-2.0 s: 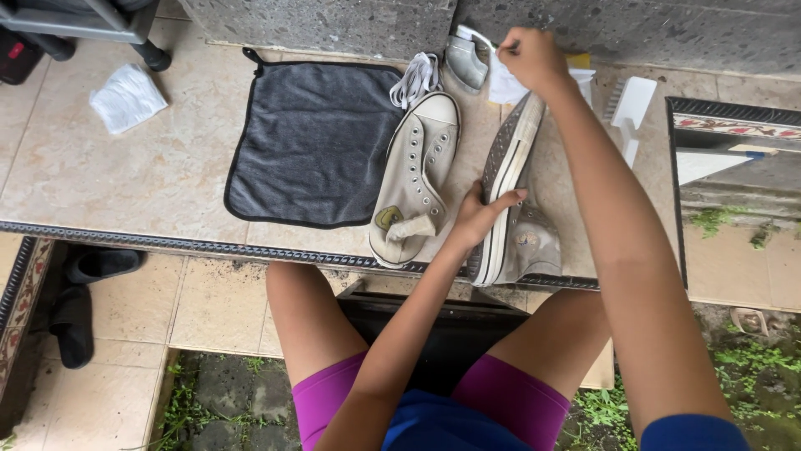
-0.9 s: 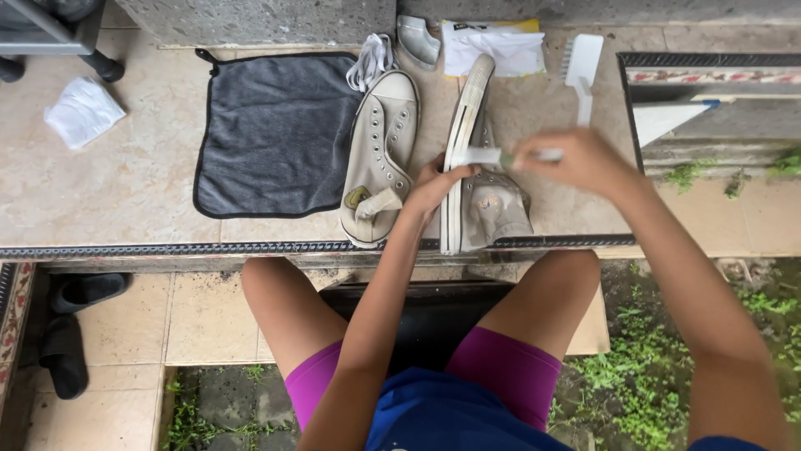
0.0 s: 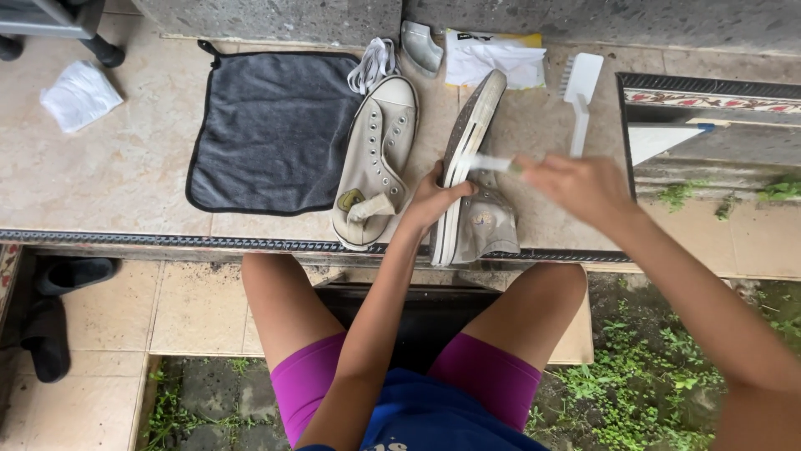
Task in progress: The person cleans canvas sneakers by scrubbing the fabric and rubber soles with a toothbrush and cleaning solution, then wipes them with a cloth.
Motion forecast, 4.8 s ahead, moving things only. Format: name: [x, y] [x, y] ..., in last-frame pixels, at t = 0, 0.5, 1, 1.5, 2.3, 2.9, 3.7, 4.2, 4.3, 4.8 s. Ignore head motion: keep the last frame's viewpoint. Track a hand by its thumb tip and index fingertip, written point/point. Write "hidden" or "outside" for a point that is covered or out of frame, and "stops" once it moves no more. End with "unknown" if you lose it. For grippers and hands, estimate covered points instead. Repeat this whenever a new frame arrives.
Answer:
beige high-top canvas sneaker: [476, 178] [476, 182] [475, 177] [479, 175] [477, 177] [479, 174] [465, 186] [465, 153] [460, 153] [493, 156]
white and green toothbrush: [511, 165] [507, 172] [493, 185] [493, 186] [521, 151] [507, 160] [507, 187] [495, 171] [489, 180] [519, 187]
left hand: [484, 183]/[443, 162] [486, 191]/[447, 168] [481, 188]/[443, 168] [493, 186]/[450, 165] [488, 186]/[448, 165] [490, 185]/[447, 163] [465, 213]/[430, 172] [478, 192]/[432, 138] [471, 192]/[425, 143] [490, 206]/[454, 139]
right hand: [522, 170]/[523, 166] [517, 175]/[511, 166] [508, 191]/[500, 181] [508, 195]/[499, 183] [525, 175]/[525, 176] [511, 178]/[515, 172] [510, 201]/[509, 185] [495, 177]/[493, 169] [488, 185]/[486, 178] [521, 193]/[516, 195]

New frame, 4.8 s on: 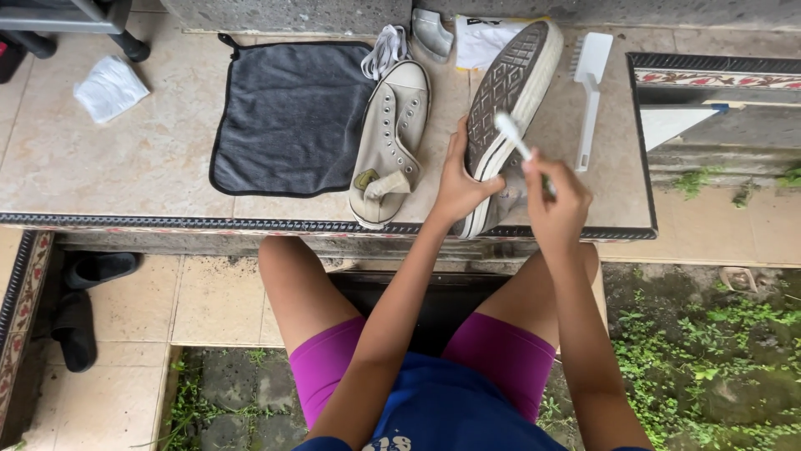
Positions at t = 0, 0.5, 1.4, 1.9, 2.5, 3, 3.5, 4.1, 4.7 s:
beige high-top canvas sneaker: [503, 130] [503, 132] [512, 130] [513, 132] [506, 154] [491, 154] [495, 163] stops
white and green toothbrush: [529, 158] [518, 189] [535, 174] [585, 147] [612, 128] [561, 176] [597, 181] [600, 180] [580, 195]
left hand: [501, 179]/[465, 115] [507, 174]/[466, 111] [501, 176]/[474, 111] [500, 181]/[478, 110] [503, 173]/[481, 144] [462, 156]/[459, 158] [480, 137]/[476, 150] [485, 141]/[478, 153] [473, 122]/[497, 142]
right hand: [531, 164]/[526, 165] [520, 190]/[519, 198] [544, 175]/[542, 180] [592, 147]/[606, 150] [625, 156]/[602, 175] [527, 207]/[554, 215] [550, 202]/[587, 198] [560, 200]/[595, 194] [538, 218]/[570, 222]

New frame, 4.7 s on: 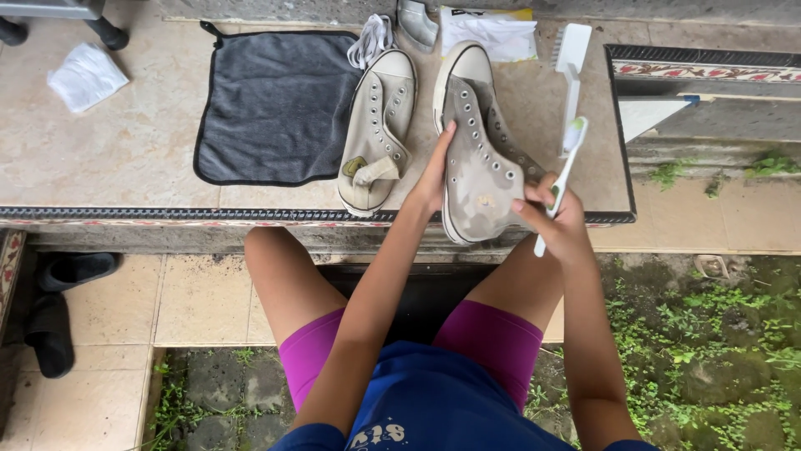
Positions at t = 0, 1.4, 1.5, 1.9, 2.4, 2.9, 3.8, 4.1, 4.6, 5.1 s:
beige high-top canvas sneaker: [478, 150] [487, 149] [485, 153] [474, 156] [488, 127] [486, 131] [469, 153] stops
white and green toothbrush: [561, 183] [545, 71] [540, 77] [549, 93] [607, 89] [607, 84] [523, 105] [534, 127] [545, 144] [453, 110]
left hand: [455, 111]/[480, 133] [478, 139]/[459, 99] [470, 136]/[452, 106] [448, 132]/[450, 118] [453, 130]/[452, 102] [442, 160]/[450, 141] [448, 170]/[432, 156] [440, 177]/[435, 161] [448, 166]/[440, 147] [446, 169]/[446, 144]
right hand: [521, 207]/[552, 210] [506, 111]/[526, 99] [503, 113]/[524, 101] [502, 121]/[527, 110] [535, 97]/[565, 109] [534, 92]/[568, 101] [482, 122]/[517, 127] [494, 167]/[521, 148] [511, 175]/[532, 160] [446, 139]/[453, 128]

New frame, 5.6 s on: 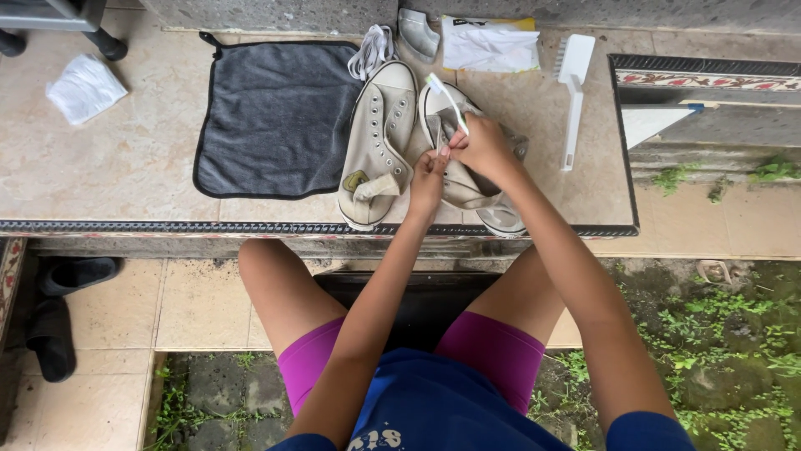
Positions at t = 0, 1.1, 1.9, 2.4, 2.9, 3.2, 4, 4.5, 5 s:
beige high-top canvas sneaker: [473, 163] [466, 149] [470, 143] [469, 143] [481, 145] [484, 149] [476, 155] stops
white and green toothbrush: [459, 118] [426, 20] [440, 20] [438, 22] [449, 25] [474, 104] [489, 153] [489, 154] [496, 142]
right hand: [448, 155]/[458, 139] [434, 28]/[423, 38] [440, 26]/[432, 26] [443, 30]/[436, 35] [452, 25]/[450, 28] [473, 111]/[467, 111] [493, 163]/[489, 160] [488, 162]/[484, 158] [494, 153]/[488, 151]

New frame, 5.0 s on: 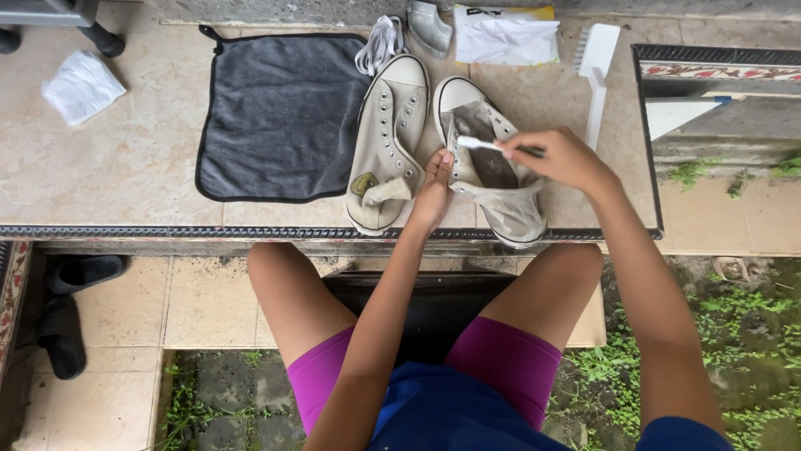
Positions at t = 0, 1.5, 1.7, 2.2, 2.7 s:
white and green toothbrush: [508, 148] [494, 177] [480, 159] [485, 172] [477, 178]
left hand: [441, 157]/[449, 152] [467, 170]/[459, 149] stops
right hand: [506, 159]/[499, 157] [495, 187]/[493, 183] [483, 167]/[482, 165] [488, 184]/[487, 181] [480, 188]/[478, 183]

